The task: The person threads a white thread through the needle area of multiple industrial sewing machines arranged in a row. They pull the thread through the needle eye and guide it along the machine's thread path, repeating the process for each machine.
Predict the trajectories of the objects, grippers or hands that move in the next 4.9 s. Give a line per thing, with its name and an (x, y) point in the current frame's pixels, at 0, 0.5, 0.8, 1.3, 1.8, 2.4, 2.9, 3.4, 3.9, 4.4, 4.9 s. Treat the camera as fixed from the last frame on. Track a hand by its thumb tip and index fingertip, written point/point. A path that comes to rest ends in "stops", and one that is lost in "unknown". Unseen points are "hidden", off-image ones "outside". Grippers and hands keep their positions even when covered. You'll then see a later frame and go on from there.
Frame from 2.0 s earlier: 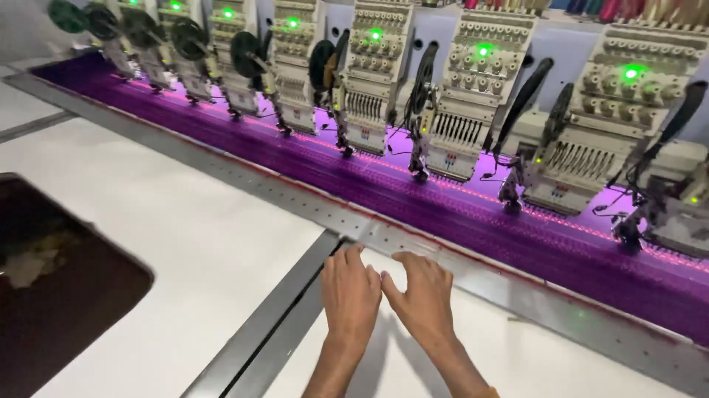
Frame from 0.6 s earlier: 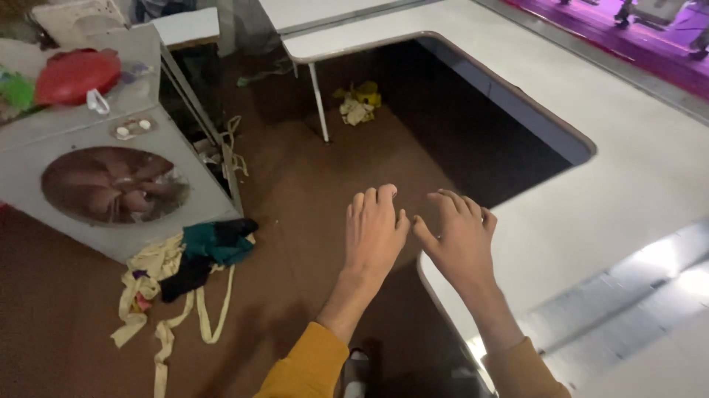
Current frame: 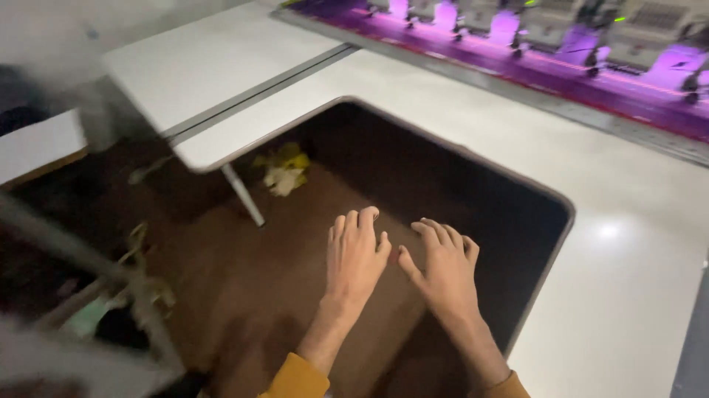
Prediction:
thin white thread: hidden hidden hidden hidden outside outside (637, 119) (640, 117) (654, 108) (706, 102) (695, 112)
left hand: (380, 237)/(374, 214) (463, 114)/(465, 99) (518, 92)/(522, 79) (589, 57)/(593, 48) (636, 71)/(639, 65) (681, 98)/(681, 101) (685, 104)/(685, 107) (686, 105)/(682, 107) (703, 97)/(703, 98) (701, 87)/(695, 94) (694, 99)/(695, 102)
right hand: (400, 248)/(415, 227) (470, 142)/(490, 133) (524, 109)/(541, 104) (595, 65)/(608, 62) (636, 79)/(648, 78) (681, 106)/(688, 106) (684, 109)/(685, 114) (682, 111)/(684, 114) (687, 111)/(687, 113) outside outside

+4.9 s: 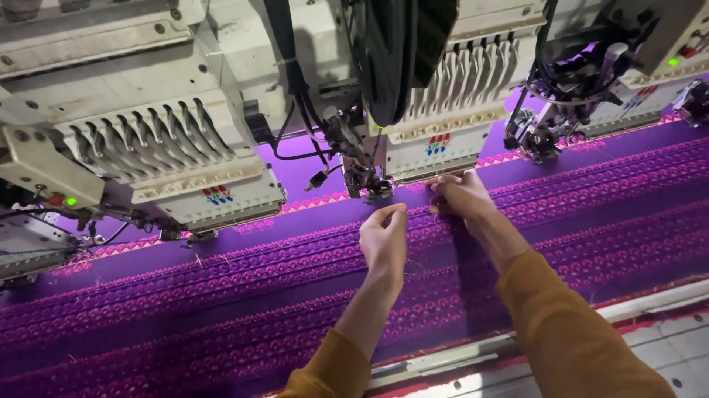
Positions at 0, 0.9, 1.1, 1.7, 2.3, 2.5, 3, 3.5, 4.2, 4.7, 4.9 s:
thin white thread: (414, 208) (442, 227) (449, 226) (425, 210) (270, 280) (220, 272) (212, 264) (220, 259) (216, 261) (185, 225) (196, 223)
left hand: (403, 214)/(404, 205) (424, 213)/(441, 215) (460, 260)/(473, 264) (423, 246)/(430, 245) (249, 284)/(254, 291) (199, 286)/(207, 289) (194, 241)/(199, 233) (210, 231)/(214, 223) (203, 235)/(209, 225) (218, 230)/(223, 232) (231, 232)/(228, 224)
right hand: (435, 188)/(442, 179) (450, 264)/(440, 266) (440, 200)/(429, 208) (423, 173)/(424, 179) (293, 263)/(292, 257) (253, 263)/(253, 261) (227, 271)/(236, 266) (226, 273)/(232, 266) (222, 273)/(227, 266) (129, 220)/(137, 207) (153, 213)/(150, 208)

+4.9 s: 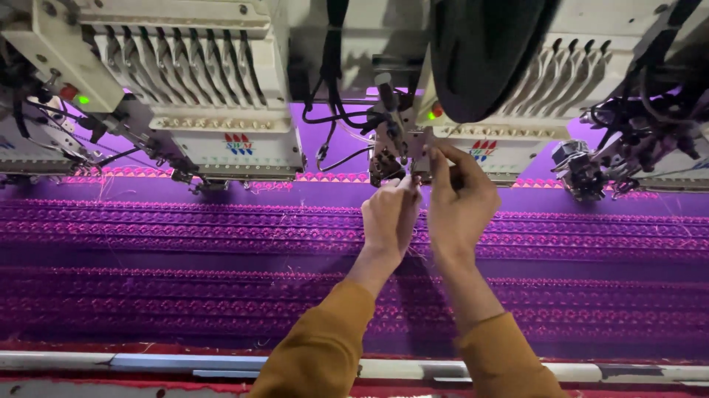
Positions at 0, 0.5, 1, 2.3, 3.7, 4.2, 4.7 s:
thin white thread: (421, 175) (427, 170) (426, 175) (423, 209) (415, 230) (409, 258) (389, 272)
left hand: (418, 194)/(411, 184) (416, 199)/(409, 179) (406, 197)/(407, 184) (410, 193)/(411, 188) (414, 198)/(432, 193) (372, 281)/(390, 272) (370, 240)/(372, 248)
right hand: (438, 153)/(435, 147) (438, 163)/(440, 156) (439, 170)/(441, 164) (438, 207)/(436, 201) (423, 272)/(409, 262) (419, 232)/(416, 235) (409, 263)/(407, 258)

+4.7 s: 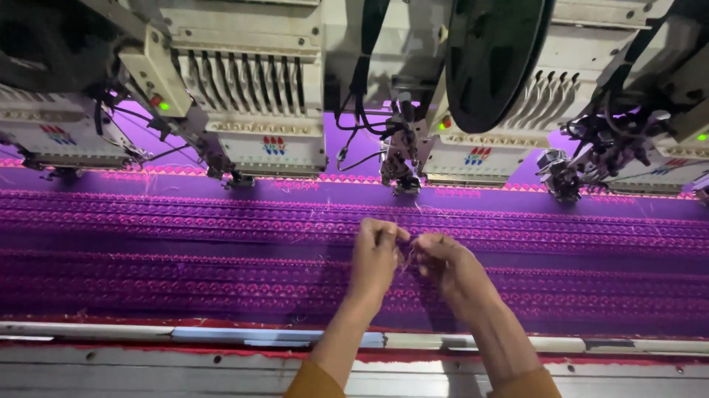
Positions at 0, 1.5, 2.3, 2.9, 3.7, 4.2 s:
left hand: (391, 225)/(393, 231) (407, 224)/(416, 195) (423, 235)/(430, 234) (410, 188)/(419, 212) (421, 211)/(420, 214) (404, 190)/(409, 217)
right hand: (422, 245)/(421, 242) (450, 258)/(442, 256) (421, 245)/(413, 244) (442, 211)/(433, 208) (437, 215)/(427, 215) (434, 208)/(425, 207)

